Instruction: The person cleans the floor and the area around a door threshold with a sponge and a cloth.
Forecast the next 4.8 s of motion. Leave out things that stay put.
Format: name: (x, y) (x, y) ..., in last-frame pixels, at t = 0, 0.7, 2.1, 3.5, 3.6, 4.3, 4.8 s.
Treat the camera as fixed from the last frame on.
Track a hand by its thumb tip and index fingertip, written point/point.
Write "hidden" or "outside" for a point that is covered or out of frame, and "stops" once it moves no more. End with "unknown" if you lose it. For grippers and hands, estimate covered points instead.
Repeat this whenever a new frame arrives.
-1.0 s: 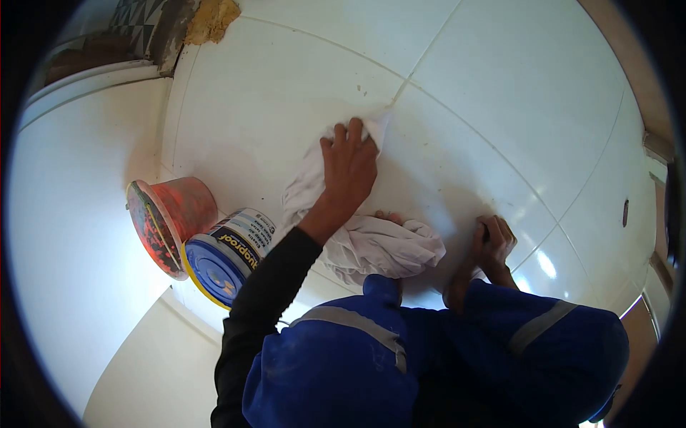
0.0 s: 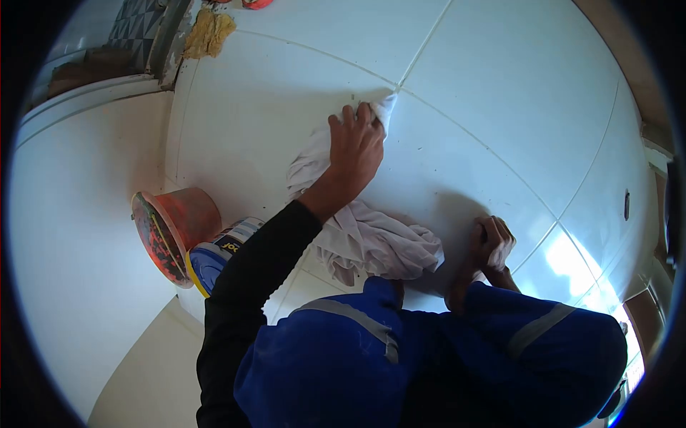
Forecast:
white cloth: (359, 219) (361, 214) (371, 217) (343, 176) (345, 176) (345, 161) (369, 178)
left hand: (369, 134)/(367, 130) (365, 102)/(353, 88) (387, 109)/(375, 102) (311, 66)/(304, 65) (320, 70)/(312, 69) (399, 119)/(392, 117) (359, 87)/(349, 82)

